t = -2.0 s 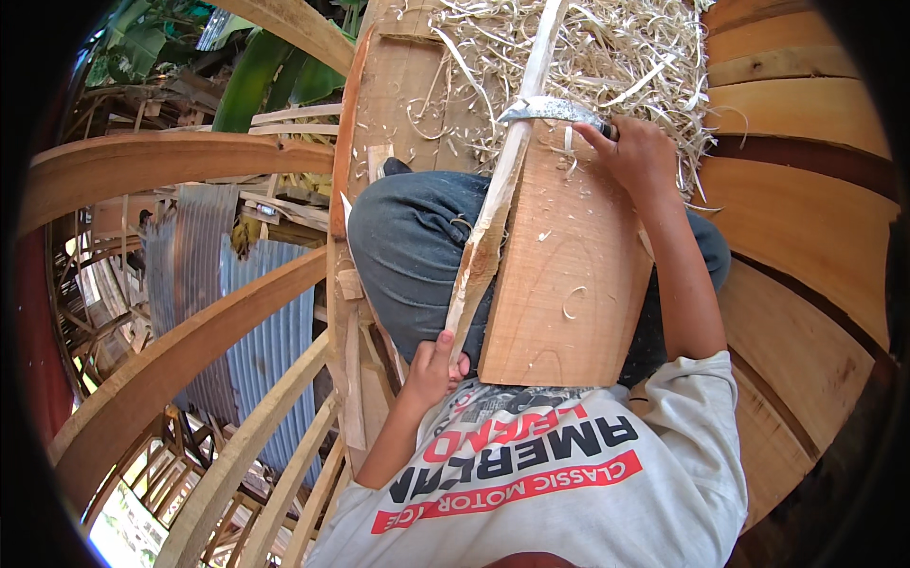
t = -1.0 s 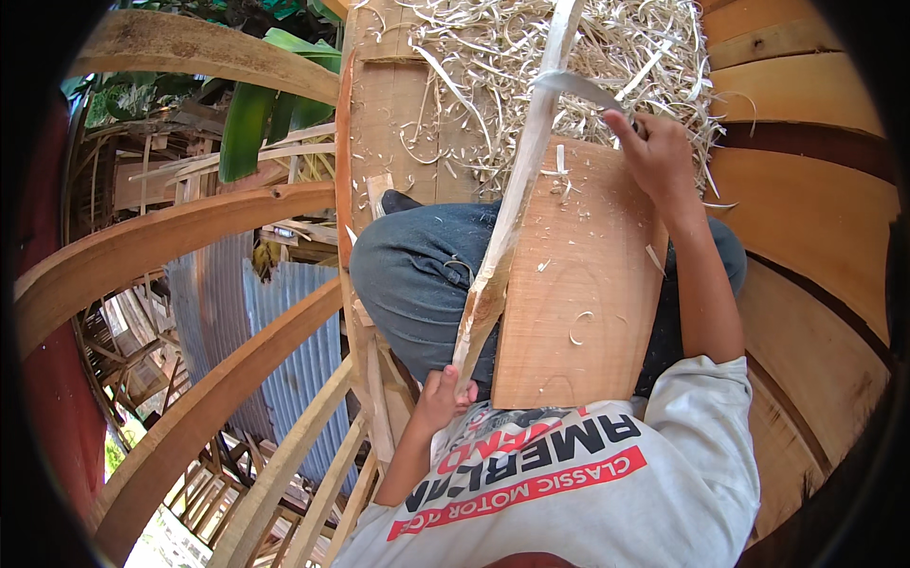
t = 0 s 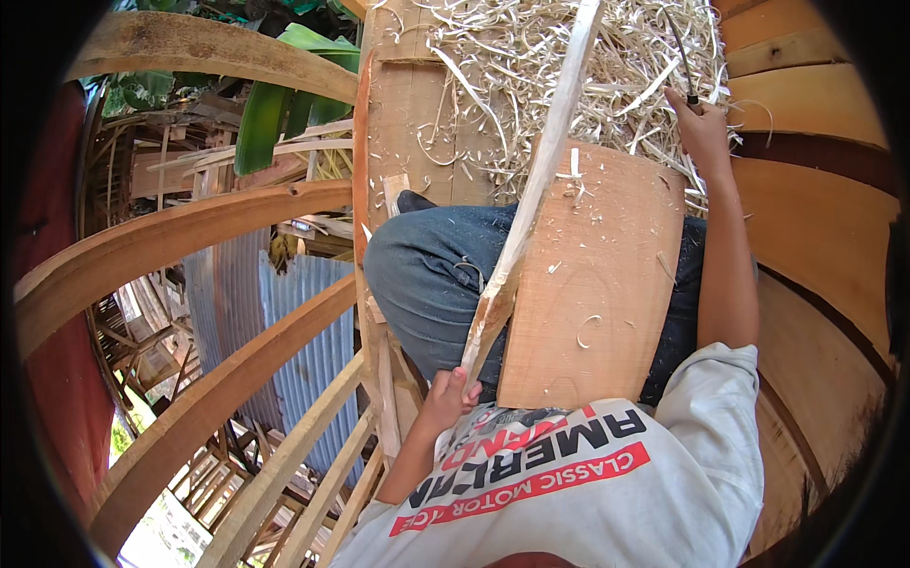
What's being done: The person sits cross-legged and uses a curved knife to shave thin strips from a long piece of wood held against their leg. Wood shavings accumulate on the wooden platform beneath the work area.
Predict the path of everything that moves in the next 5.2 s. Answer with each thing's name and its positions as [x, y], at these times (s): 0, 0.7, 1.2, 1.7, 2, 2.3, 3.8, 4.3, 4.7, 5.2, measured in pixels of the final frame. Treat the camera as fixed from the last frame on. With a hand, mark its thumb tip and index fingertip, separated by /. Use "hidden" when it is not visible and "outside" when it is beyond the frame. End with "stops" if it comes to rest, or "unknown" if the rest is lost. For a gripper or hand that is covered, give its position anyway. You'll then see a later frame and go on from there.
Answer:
long pale wooden stick with a knot: [529, 210] [610, 226] [666, 275] [624, 195] [652, 200] [661, 214] [683, 270] [690, 274] [704, 284] [667, 254]
curved knife with dark handle: [687, 74] [636, 292] [754, 202] [673, 296] [681, 300] [687, 281] [752, 236] [775, 216] [832, 183] [727, 235]
left hand: [454, 363]/[473, 395] [511, 393]/[498, 413] [549, 444]/[525, 444] [529, 399]/[505, 388] [539, 418]/[516, 404] [539, 429]/[513, 413] [567, 453]/[534, 430] [567, 461]/[535, 436] [562, 466]/[532, 442] [553, 453]/[532, 425]
right hand: [666, 89]/[681, 126] [652, 297]/[665, 313] [739, 225]/[739, 249] [663, 324]/[678, 325] [680, 334]/[694, 324] [693, 311]/[716, 309] [761, 257]/[760, 278] [774, 244]/[773, 258] [811, 212]/[802, 237] [747, 256]/[749, 272]

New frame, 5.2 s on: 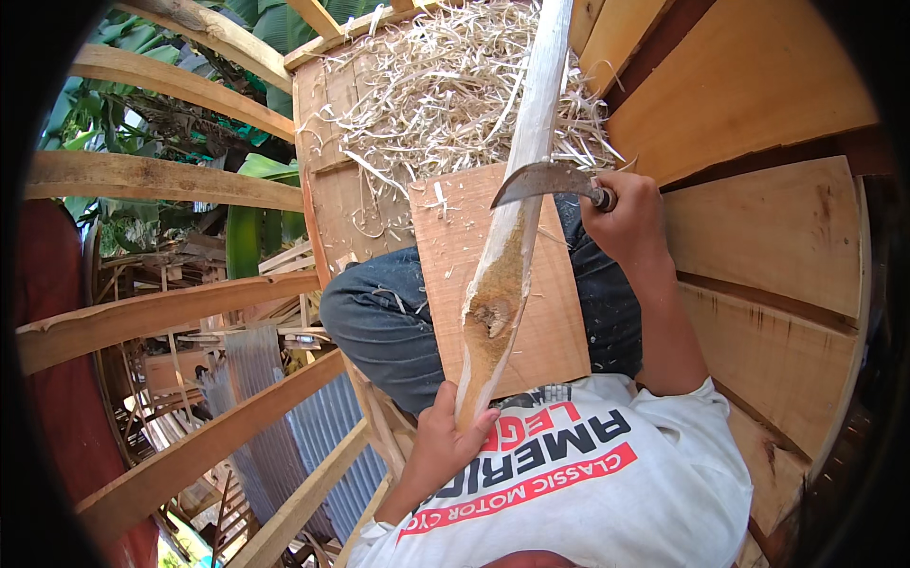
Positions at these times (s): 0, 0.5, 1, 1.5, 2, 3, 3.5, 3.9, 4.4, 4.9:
long pale wooden stick with a knot: [516, 220] [531, 221] [504, 215] [412, 214] [454, 207] [499, 217] [492, 224] [455, 214] [477, 220] [505, 199]
curved knife with dark handle: [559, 179] [604, 70] [576, 17] [602, 76] [513, 149] [546, 184] [547, 137] [599, 108] [558, 233] [533, 244]
left hand: [493, 411]/[469, 392] [499, 422]/[471, 400] [491, 420]/[464, 401] [444, 392]/[440, 371] [465, 406]/[460, 387] [487, 405]/[476, 384] [490, 412]/[477, 392] [470, 384]/[453, 362] [477, 360]/[481, 366] [484, 366]/[480, 360]
right hand: [585, 183]/[603, 195] [616, 105]/[627, 125] [587, 52]/[601, 70] [583, 101]/[598, 130] [540, 158]/[559, 170] [570, 197]/[582, 203] [573, 145]/[582, 155] [583, 141]/[596, 165] [548, 245]/[572, 254] [547, 243]/[572, 255]

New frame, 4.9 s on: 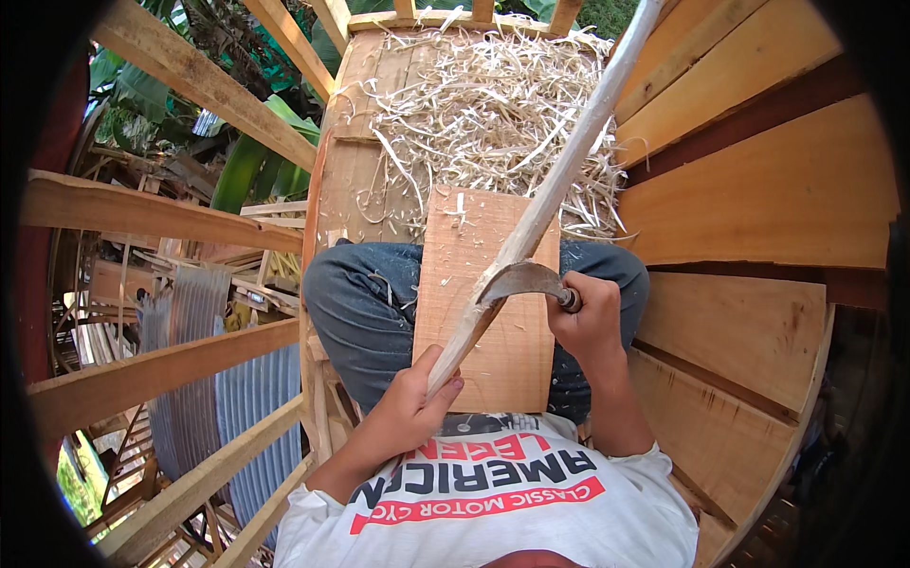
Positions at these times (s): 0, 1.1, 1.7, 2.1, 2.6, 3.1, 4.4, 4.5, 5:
long pale wooden stick with a knot: [529, 230] [530, 252] [534, 254] [529, 251] [492, 238] [465, 242] [481, 318] [480, 323] [485, 332]
curved knife with dark handle: [537, 280] [581, 204] [619, 136] [636, 94] [588, 130] [625, 79] [588, 201] [545, 235] [569, 212]
left hand: [460, 382]/[456, 374] [461, 401]/[454, 385] [459, 410]/[451, 392] [454, 412]/[446, 395] [440, 394]/[433, 382] [403, 403]/[402, 394] [390, 426]/[388, 445] [392, 428]/[391, 445] [397, 431]/[400, 439]
right hand: [550, 283]/[570, 301] [594, 211]/[603, 227] [619, 163]/[624, 182] [632, 128]/[638, 149] [571, 158]/[586, 186] [618, 121]/[621, 140] [586, 256]/[594, 239] [577, 263]/[584, 247] [577, 261]/[586, 254]

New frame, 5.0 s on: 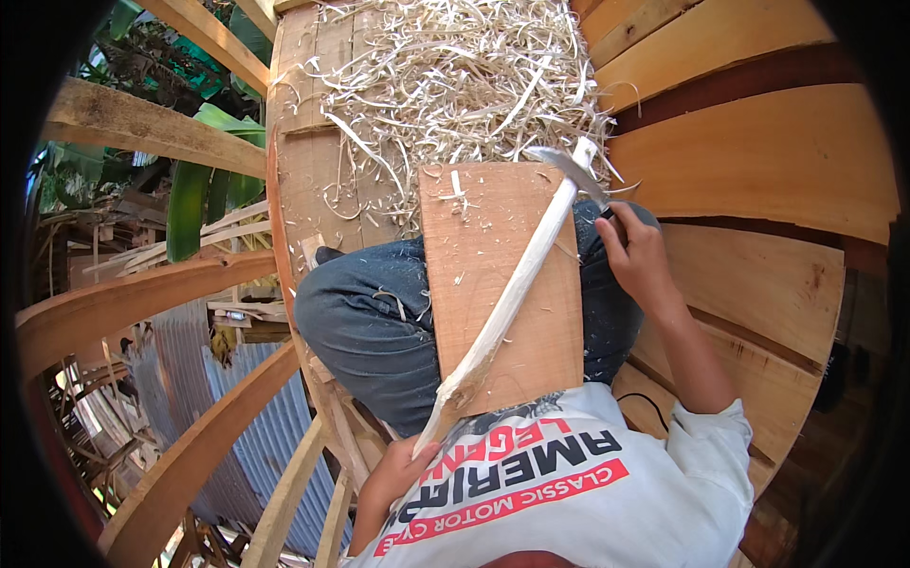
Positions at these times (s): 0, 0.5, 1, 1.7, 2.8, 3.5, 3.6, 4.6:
long pale wooden stick with a knot: [502, 315] [506, 319] [499, 327] [489, 328] [486, 332] [478, 323] [478, 323] [462, 316]
curved knife with dark handle: [579, 175] [612, 197] [610, 243] [582, 193] [556, 192] [552, 188] [539, 210] [513, 147]
left hand: [438, 444]/[440, 447] [438, 450]/[437, 445] [440, 458]/[424, 448] [440, 457]/[428, 448] [441, 461]/[425, 454] [443, 462]/[433, 450] [443, 462]/[432, 450] [449, 456]/[432, 445]
right hand: [598, 230]/[603, 219] [621, 234]/[623, 234] [612, 273]/[613, 293] [607, 223]/[623, 239] [578, 224]/[599, 234] [577, 216]/[597, 231] [568, 227]/[590, 240] [533, 158]/[566, 160]

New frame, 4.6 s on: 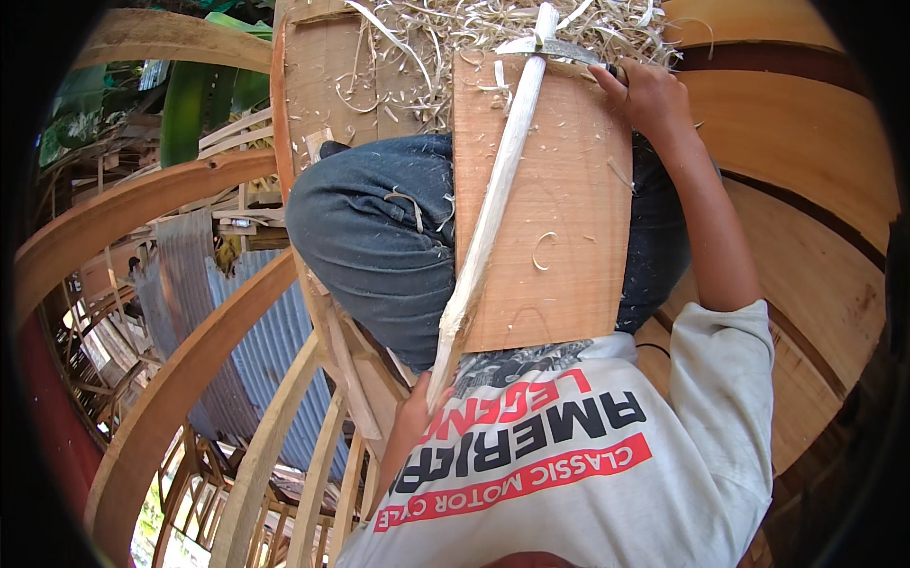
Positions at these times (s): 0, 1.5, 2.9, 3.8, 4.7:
long pale wooden stick with a knot: [486, 230] [480, 218] [495, 216] [476, 206] [423, 207]
curved knife with dark handle: [572, 53] [563, 56] [659, 9] [555, 56] [626, 55]
left hand: [453, 389]/[436, 374] [449, 381]/[436, 380] [457, 378]/[441, 376] [453, 375]/[441, 373] [459, 358]/[441, 356]
right hand: [595, 68]/[629, 81] [588, 74]/[629, 96] [662, 25]/[678, 59] [584, 57]/[624, 81] [609, 60]/[624, 81]

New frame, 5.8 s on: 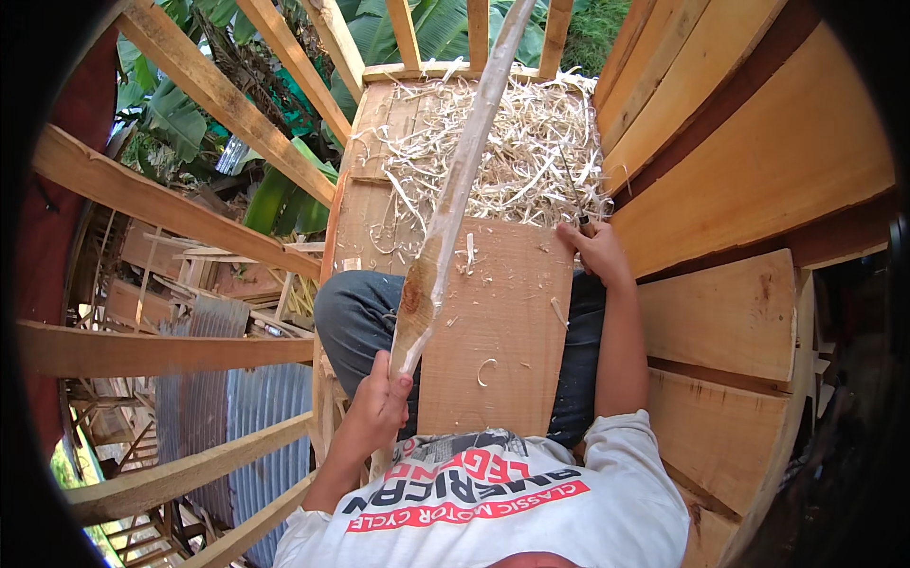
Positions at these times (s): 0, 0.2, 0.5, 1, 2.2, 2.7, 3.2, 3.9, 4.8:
long pale wooden stick with a knot: [438, 248] [470, 237] [507, 244] [499, 244] [486, 250] [509, 267] [481, 248] [492, 254] [458, 248]
curved knife with dark handle: [583, 222] [569, 197] [595, 195] [591, 195] [554, 204] [636, 150] [522, 248] [590, 132] [503, 226]
left hand: [409, 373]/[404, 372] [433, 342]/[431, 332] [448, 329]/[458, 318] [455, 318]/[454, 325] [460, 321]/[454, 315] [464, 338]/[456, 330] [454, 322]/[454, 322] [457, 329]/[456, 328] [433, 319]/[442, 331]
right hand: [557, 226]/[577, 249] [563, 220]/[580, 246] [579, 212]/[584, 236] [578, 215]/[591, 243] [576, 219]/[586, 225] [622, 182]/[625, 199] [552, 247]/[568, 264] [604, 164]/[611, 172] [508, 238]/[553, 246]

